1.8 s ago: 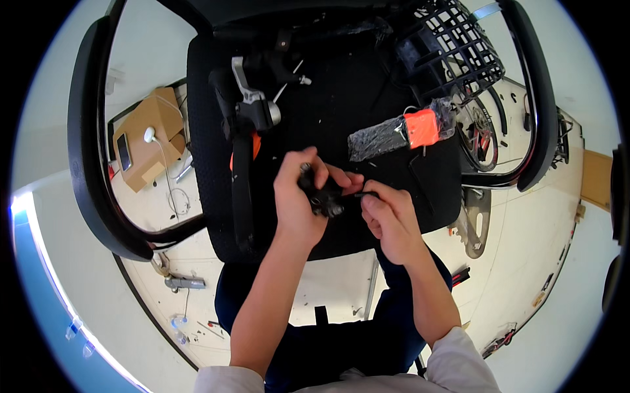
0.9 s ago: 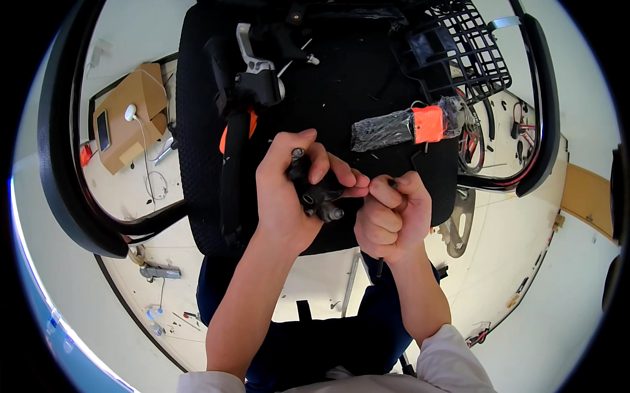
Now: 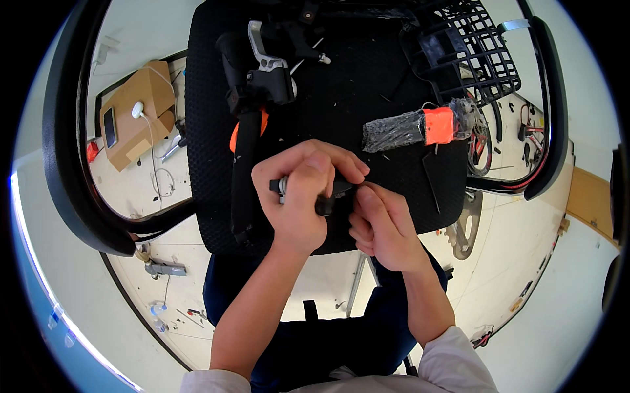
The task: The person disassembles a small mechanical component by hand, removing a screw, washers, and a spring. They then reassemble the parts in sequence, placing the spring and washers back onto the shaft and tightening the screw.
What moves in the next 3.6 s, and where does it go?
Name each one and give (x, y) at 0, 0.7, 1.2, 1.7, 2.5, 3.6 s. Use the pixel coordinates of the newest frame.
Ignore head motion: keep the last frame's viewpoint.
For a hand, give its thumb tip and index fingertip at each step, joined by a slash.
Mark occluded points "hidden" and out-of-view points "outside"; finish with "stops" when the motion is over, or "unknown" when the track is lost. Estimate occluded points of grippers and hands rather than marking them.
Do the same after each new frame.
black bicycle brake caliper: (317, 194) (303, 181) (299, 155) (302, 164) hidden (319, 131)
large black hex key: (357, 187) hidden hidden hidden hidden (346, 171)
left hand: (321, 163)/(335, 186) (330, 159)/(340, 178) (327, 136)/(334, 157) (328, 146)/(338, 166) (342, 113)/(327, 123) (351, 112)/(327, 94)
right hand: (360, 190)/(357, 215) (345, 183)/(336, 198) (338, 175)/(331, 185) (335, 177)/(328, 185) (323, 163)/(318, 174) (334, 189)/(349, 195)

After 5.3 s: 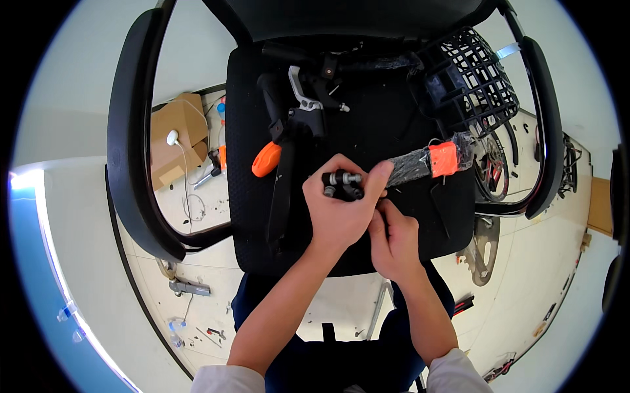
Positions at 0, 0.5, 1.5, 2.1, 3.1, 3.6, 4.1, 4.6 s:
black bicycle brake caliper: (343, 185) (335, 181) (338, 188) (350, 207) (355, 196) (347, 194) (344, 182) (338, 186)
large black hex key: hidden (375, 226) (373, 219) (374, 235) (418, 211) (414, 213) (415, 222) (410, 208)
left hand: (385, 167)/(367, 180) (365, 161)/(362, 182) (356, 161)/(354, 176) (370, 179)/(357, 194) (375, 168)/(365, 183) (373, 170)/(363, 183) (377, 171)/(367, 187) (366, 165)/(354, 184)
right hand: (365, 214)/(368, 218) (358, 218)/(369, 222) (364, 223)/(385, 233) (362, 237)/(387, 240) (433, 201)/(421, 203) (399, 217)/(395, 212) (381, 227)/(377, 218) (455, 185)/(421, 199)

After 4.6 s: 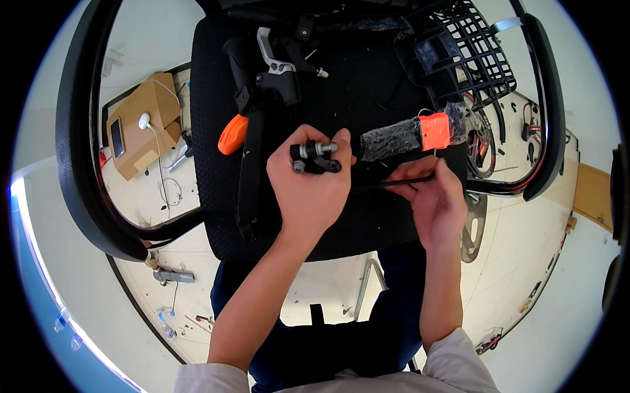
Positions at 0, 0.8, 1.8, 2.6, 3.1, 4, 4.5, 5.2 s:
black bicycle brake caliper: (316, 158) (330, 178) (321, 149) (309, 145) (329, 169) (298, 141) (302, 144) (353, 193)
large black hex key: (399, 183) (387, 190) (382, 183) (362, 179) hidden hidden hidden hidden
left hand: (348, 133)/(335, 156) (363, 148)/(351, 172) (357, 138)/(349, 152) (347, 120)/(339, 140) (360, 139)/(342, 158) (338, 119)/(330, 145) (345, 127)/(331, 141) (377, 162)/(372, 178)
right hand: (450, 158)/(412, 172) (451, 133)/(446, 182) (439, 132)/(436, 160) (373, 179)/(369, 200) (365, 181)/(365, 205) (339, 179)/(334, 187) (342, 192)/(350, 195) (376, 219)/(397, 218)

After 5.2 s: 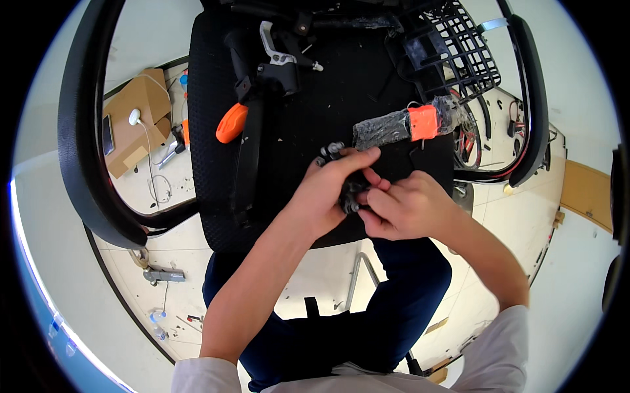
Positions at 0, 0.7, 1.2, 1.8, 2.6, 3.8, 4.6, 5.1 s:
black bicycle brake caliper: (346, 182) (322, 165) (323, 170) (310, 158) (331, 169) (349, 197) (319, 180) (332, 199)
large black hex key: hidden hidden hidden hidden (354, 194) (365, 219) hidden hidden
left hand: (370, 152)/(365, 167) (363, 134)/(354, 157) (363, 136)/(354, 158) (347, 129)/(339, 154) (342, 129)/(342, 155) (369, 166)/(371, 184) (358, 148)/(354, 162) (365, 161)/(352, 174)
right hand: (369, 207)/(389, 205) (365, 183)/(373, 208) (365, 182)/(367, 205) (348, 180)/(344, 202) (352, 203)/(358, 199) (372, 214)/(383, 210) (370, 186)/(375, 212) (356, 188)/(354, 210)

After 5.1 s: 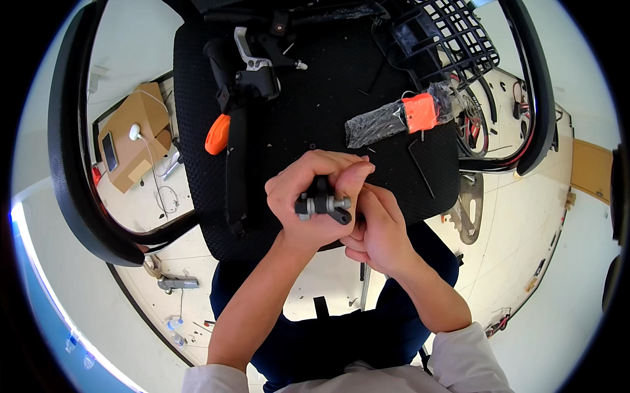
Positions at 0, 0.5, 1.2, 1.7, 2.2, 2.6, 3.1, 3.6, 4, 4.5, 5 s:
black bicycle brake caliper: (323, 203) (298, 160) (313, 157) (288, 142) (294, 133) (296, 134) (299, 134) (334, 152) (331, 153) (309, 143) (320, 149)
large black hex key: hidden hidden (418, 147) (370, 175) (370, 175) (370, 175) (370, 175) (370, 175) (370, 175) (357, 168) (390, 118)
left hand: (354, 160)/(343, 174) (330, 127)/(331, 154) (329, 121)/(335, 141) (318, 106)/(325, 126) (330, 110)/(328, 134) (329, 108)/(327, 130) (335, 115)/(330, 134) (352, 161)/(340, 151) (348, 164)/(335, 144) (334, 144)/(311, 123) (330, 141)/(330, 131)
right hand: (351, 188)/(350, 211) (340, 187)/(342, 203) (391, 158)/(399, 167) (343, 168)/(351, 153) (332, 180)/(332, 170) (338, 170)/(337, 162) (341, 171)/(339, 168) (360, 147)/(355, 142) (356, 150)/(354, 143) (341, 159)/(353, 158) (387, 112)/(377, 128)

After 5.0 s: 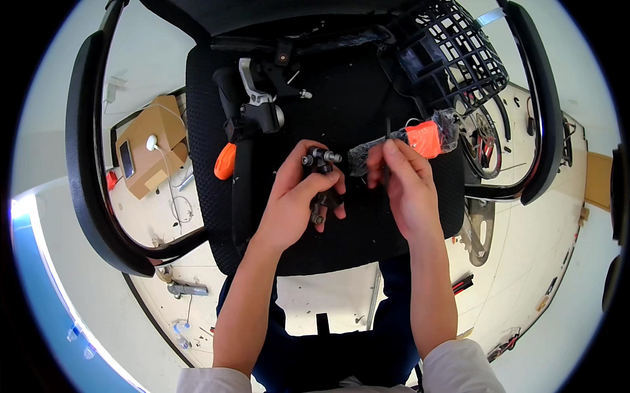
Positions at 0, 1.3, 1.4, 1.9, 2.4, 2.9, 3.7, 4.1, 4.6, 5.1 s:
black bicycle brake caliper: (322, 179) (331, 190) (331, 190) (331, 180) (320, 169) (331, 168) (335, 163) (337, 165) (327, 181) (327, 186)
large black hex key: (387, 152) (405, 176) (405, 177) (408, 175) (385, 162) (383, 158) (371, 156) (387, 171) (351, 181) (396, 209)
left hand: (331, 171)/(333, 161) (341, 180)/(345, 179) (342, 180)/(345, 180) (349, 182)/(341, 170) (338, 179)/(331, 158) (341, 176)/(320, 152) (347, 168)/(331, 154) (348, 168)/(332, 158) (332, 182)/(324, 177) (333, 197)/(324, 174)
right hand: (389, 142)/(378, 159) (363, 173)/(360, 164) (363, 173)/(360, 165) (385, 165)/(366, 162) (373, 174)/(390, 166) (379, 165)/(376, 169) (377, 162)/(375, 160) (373, 164)/(376, 161) (358, 188)/(359, 176) (384, 203)/(395, 201)

